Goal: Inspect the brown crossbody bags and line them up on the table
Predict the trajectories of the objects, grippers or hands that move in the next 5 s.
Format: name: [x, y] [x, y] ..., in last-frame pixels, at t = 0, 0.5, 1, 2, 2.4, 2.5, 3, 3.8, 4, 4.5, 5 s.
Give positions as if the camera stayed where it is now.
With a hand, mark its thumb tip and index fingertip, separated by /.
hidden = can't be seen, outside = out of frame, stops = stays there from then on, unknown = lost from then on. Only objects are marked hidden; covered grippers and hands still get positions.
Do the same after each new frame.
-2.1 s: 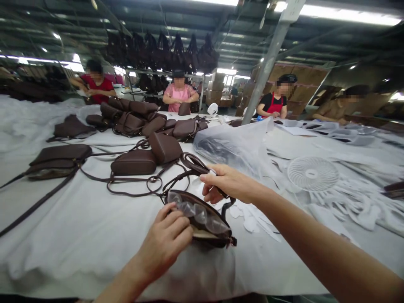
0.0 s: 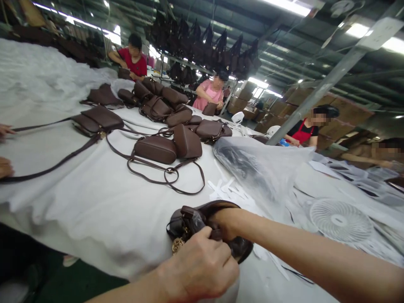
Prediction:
brown crossbody bag with gold charm and tag: [211, 234] [217, 234] [220, 242] [233, 252] [222, 240] [224, 237] [242, 263] [231, 246] [232, 249] [244, 260] [236, 257]
left hand: [231, 262]/[224, 272] [207, 241]/[203, 231] [203, 250]/[199, 230] [213, 239]/[226, 218] [212, 240]/[211, 229] [212, 239]/[211, 227] [239, 224]/[248, 206] [227, 179]/[216, 189] [233, 178]/[225, 181] [237, 209]/[250, 195] [258, 255]/[256, 255]

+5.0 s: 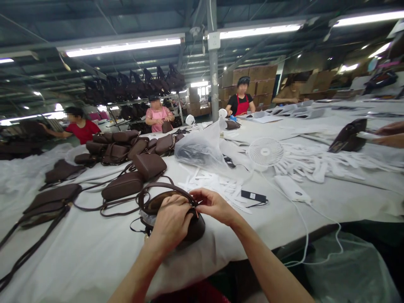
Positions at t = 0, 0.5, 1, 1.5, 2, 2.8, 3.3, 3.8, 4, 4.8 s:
brown crossbody bag with gold charm and tag: [175, 221] [177, 217] [174, 223] [169, 228] [167, 227] [194, 234] [188, 233] [186, 233] [180, 231] [186, 228]
left hand: [190, 211]/[194, 212] [185, 208]/[195, 201] [193, 217]/[195, 214] [192, 221]/[193, 221] [179, 208]/[182, 213] [196, 208]/[197, 212] [201, 204]/[205, 202] [202, 220]/[205, 221] [168, 227]/[163, 217] [172, 218]/[172, 216]
right hand: [195, 211]/[189, 195] [197, 211]/[195, 201] [196, 217]/[196, 205] [196, 218]/[197, 209] [183, 223]/[186, 216] [224, 226]/[223, 198] [175, 207]/[175, 212] [170, 208]/[169, 211] [172, 205]/[174, 207] [177, 203]/[176, 205]

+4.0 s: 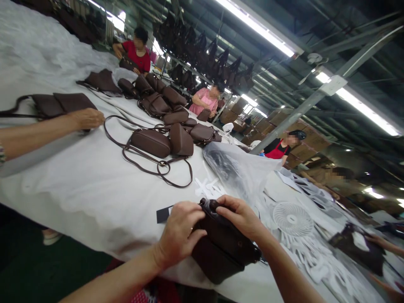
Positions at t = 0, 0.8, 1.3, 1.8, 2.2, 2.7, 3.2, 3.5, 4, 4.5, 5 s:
brown crossbody bag with gold charm and tag: [220, 246] [222, 244] [218, 247] [224, 244] [230, 243] [227, 246] [236, 251] [236, 250] [230, 247] [223, 247] [224, 246]
left hand: [205, 229]/[207, 217] [208, 220]/[210, 219] [208, 219]/[218, 212] [210, 218]/[217, 220] [210, 214]/[220, 214] [240, 246]/[245, 237] [241, 241]/[249, 239] [241, 225]/[243, 229] [241, 240]/[239, 238] [248, 241]/[240, 243] [249, 239]/[243, 242]
right hand: [216, 210]/[215, 212] [219, 210]/[217, 212] [216, 208]/[210, 206] [221, 212]/[211, 209] [256, 246]/[243, 222] [252, 260]/[250, 238] [267, 253]/[256, 242] [262, 249]/[254, 240] [257, 252]/[252, 243] [242, 248]/[243, 240] [242, 245]/[244, 241]

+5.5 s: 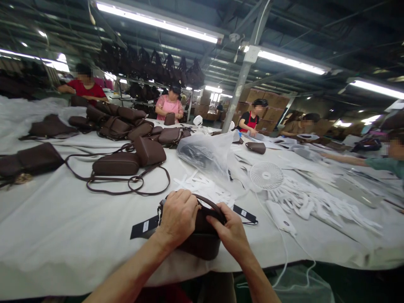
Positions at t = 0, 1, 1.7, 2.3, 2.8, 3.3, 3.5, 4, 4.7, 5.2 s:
brown crossbody bag with gold charm and tag: [194, 228] [194, 223] [195, 220] [195, 223] [199, 223] [216, 219] [217, 221] [214, 221] [223, 223] [226, 221]
left hand: [197, 202]/[195, 209] [174, 220]/[177, 210] [181, 219]/[183, 209] [183, 224]/[186, 212] [191, 233]/[199, 228] [206, 235]/[219, 234] [207, 232]/[218, 236] [210, 229]/[212, 232] [214, 228]/[220, 218] [219, 239]/[225, 223]
right hand: [210, 216]/[211, 215] [215, 209]/[209, 202] [197, 202]/[198, 208] [197, 207]/[196, 214] [200, 217]/[203, 228] [229, 237]/[214, 226] [223, 231]/[215, 232] [223, 231]/[217, 227] [229, 231]/[227, 221] [231, 220]/[231, 224]

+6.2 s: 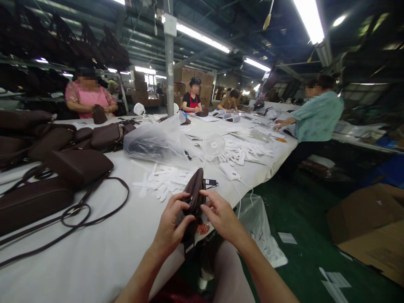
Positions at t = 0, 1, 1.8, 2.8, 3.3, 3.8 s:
brown crossbody bag with gold charm and tag: [193, 205] [191, 212] [181, 217] [188, 222] [197, 209] [198, 217]
left hand: [189, 214]/[189, 213] [188, 217]/[186, 199] [182, 225]/[185, 200] [180, 228]/[181, 209] [180, 218]/[180, 206] [178, 210]/[175, 192]
right hand: [203, 206]/[197, 194] [193, 203]/[193, 209] [184, 211]/[182, 209] [169, 230]/[164, 233] [183, 213]/[172, 199] [218, 212]/[208, 193]

